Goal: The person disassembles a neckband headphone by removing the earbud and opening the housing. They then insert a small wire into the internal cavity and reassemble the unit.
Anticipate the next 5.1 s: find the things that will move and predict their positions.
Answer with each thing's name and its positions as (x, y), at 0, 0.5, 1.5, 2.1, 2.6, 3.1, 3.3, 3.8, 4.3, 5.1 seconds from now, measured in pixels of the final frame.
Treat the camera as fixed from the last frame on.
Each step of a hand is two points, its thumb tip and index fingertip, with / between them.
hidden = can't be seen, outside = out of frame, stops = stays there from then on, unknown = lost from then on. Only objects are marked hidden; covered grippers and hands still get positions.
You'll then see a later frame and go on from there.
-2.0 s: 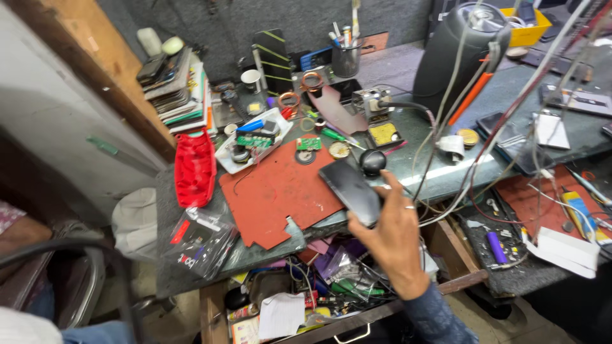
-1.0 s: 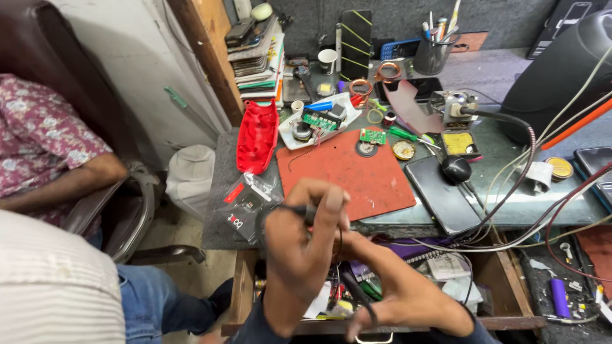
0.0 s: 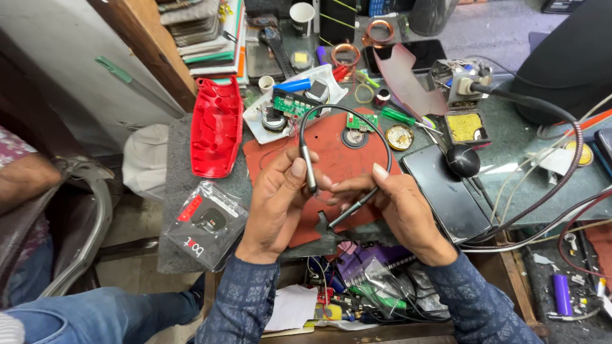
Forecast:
black neckband headphone: (342, 107) (361, 104) (377, 112) (375, 95) (373, 94) (389, 92) (392, 93) (369, 106) (375, 111) (368, 113)
left hand: (299, 162)/(316, 157) (313, 174)/(332, 157) (353, 214)/(346, 161) (353, 216)/(349, 165) (354, 216)/(350, 167) (347, 211)/(347, 167) (348, 213)/(345, 169) (347, 212)/(342, 167) (344, 209)/(341, 166) (333, 202)/(344, 168)
right hand: (380, 167)/(339, 190) (404, 161)/(370, 167) (391, 168)/(383, 167) (391, 170)/(379, 160) (392, 170)/(379, 160) (390, 169)/(374, 150) (390, 168)/(375, 150) (408, 163)/(375, 155) (415, 159)/(380, 163) (408, 158)/(379, 154)

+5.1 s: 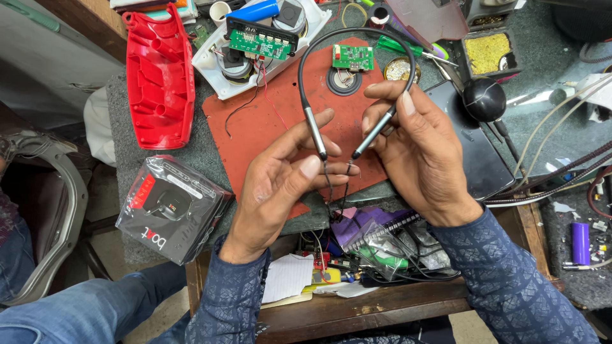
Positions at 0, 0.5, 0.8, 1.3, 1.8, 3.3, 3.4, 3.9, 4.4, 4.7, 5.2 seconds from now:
black neckband headphone: (356, 31) (338, 46) (361, 46) (326, 51) (319, 54) (360, 37) (351, 36) (276, 81) (314, 47) (335, 43) (345, 43)
left hand: (312, 165)/(326, 116) (305, 159)/(318, 129) (277, 145)/(317, 118) (300, 157)/(306, 143) (301, 153)/(300, 143) (309, 157)/(313, 127) (302, 154)/(305, 127) (237, 140)/(242, 127) (290, 160)/(269, 136) (333, 186)/(291, 135) (338, 181)/(295, 115)
right hand: (412, 96)/(373, 93) (366, 144)/(347, 134) (366, 155)/(349, 153) (338, 201)/(333, 181) (337, 186)/(337, 185) (403, 122)/(359, 162) (385, 125)/(355, 160) (325, 207)/(324, 194) (343, 187)/(345, 180) (346, 184)/(343, 178) (348, 179)/(341, 179)

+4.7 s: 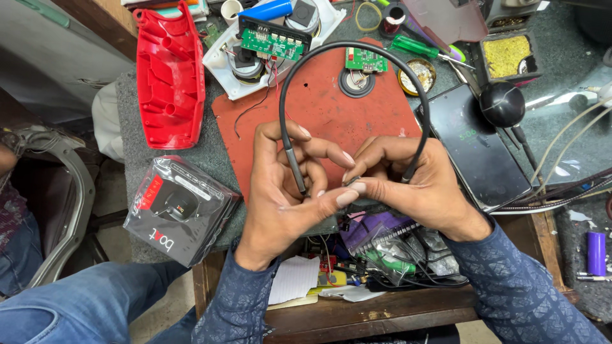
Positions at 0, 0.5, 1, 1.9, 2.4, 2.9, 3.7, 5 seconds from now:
black neckband headphone: (351, 44) (362, 43) (366, 38) (353, 42) (376, 42) (358, 31) (382, 57) (195, 95)
left hand: (346, 189)/(304, 137) (351, 184)/(309, 116) (346, 174)/(309, 110) (333, 165)/(300, 116) (294, 152)/(303, 112) (342, 175)/(331, 115) (361, 185)/(352, 123) (323, 162)/(328, 102)
right hand: (357, 186)/(355, 181) (360, 182)/(353, 181) (362, 179)/(358, 179) (363, 179)/(357, 185) (412, 141)/(375, 125) (385, 148)/(375, 111) (367, 158)/(363, 141) (341, 175)/(346, 160)

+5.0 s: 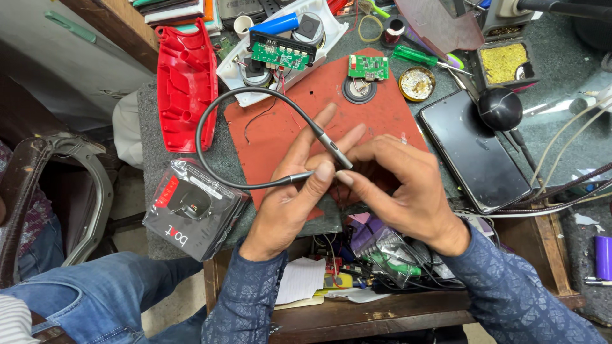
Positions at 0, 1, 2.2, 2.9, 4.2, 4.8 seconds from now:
black neckband headphone: (213, 105) (163, 109) (140, 123) (163, 123) (233, 111) (176, 134)
left hand: (325, 163)/(331, 110) (301, 156)/(310, 156) (277, 144)/(287, 138) (300, 162)/(316, 160) (338, 165)/(340, 141) (285, 142)/(320, 129)
right hand: (344, 177)/(348, 163) (342, 242)/(325, 213) (372, 170)/(360, 143) (372, 64)/(370, 56) (376, 152)/(387, 129) (380, 144)/(357, 131)

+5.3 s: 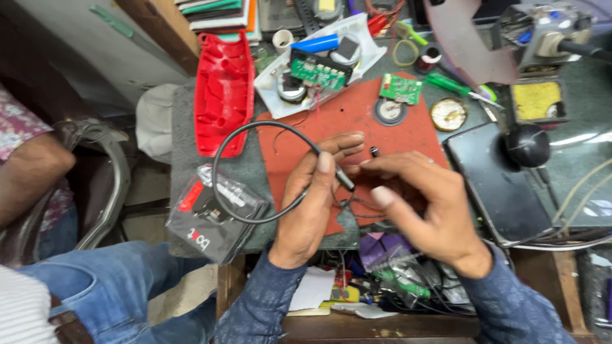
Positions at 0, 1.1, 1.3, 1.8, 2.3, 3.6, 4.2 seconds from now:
black neckband headphone: (223, 146) (220, 155) (227, 152) (229, 155) (225, 162) outside outside
left hand: (325, 157)/(352, 142) (336, 164)/(357, 168) (317, 161)/(347, 158) (307, 166)/(337, 143) (313, 171)/(345, 149) (297, 212)/(361, 155) (243, 19)/(261, 32)
right hand: (378, 195)/(368, 166) (398, 168)/(389, 158) (413, 156)/(409, 141) (407, 170)/(406, 151) (400, 181)/(398, 172) (401, 202)/(366, 188) (395, 182)/(368, 178)

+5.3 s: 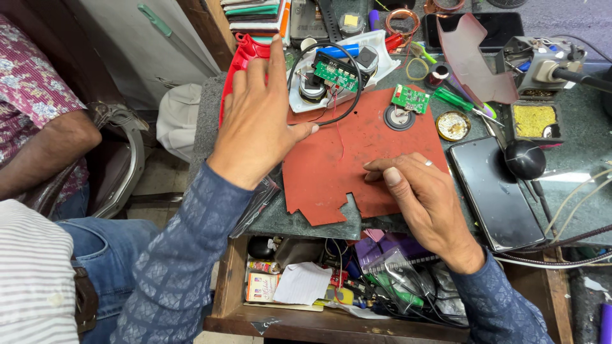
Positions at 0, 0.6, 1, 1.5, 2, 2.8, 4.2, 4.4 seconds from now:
left hand: (315, 132)/(273, 37) outside/(531, 336) outside/(491, 328) (258, 216)/(171, 159) (261, 216)/(171, 167) (338, 221)/(296, 170) (299, 134)/(292, 124) (297, 129)/(291, 119)
right hand: (388, 170)/(371, 168) (385, 172)/(371, 169) (383, 178)/(372, 172) stops

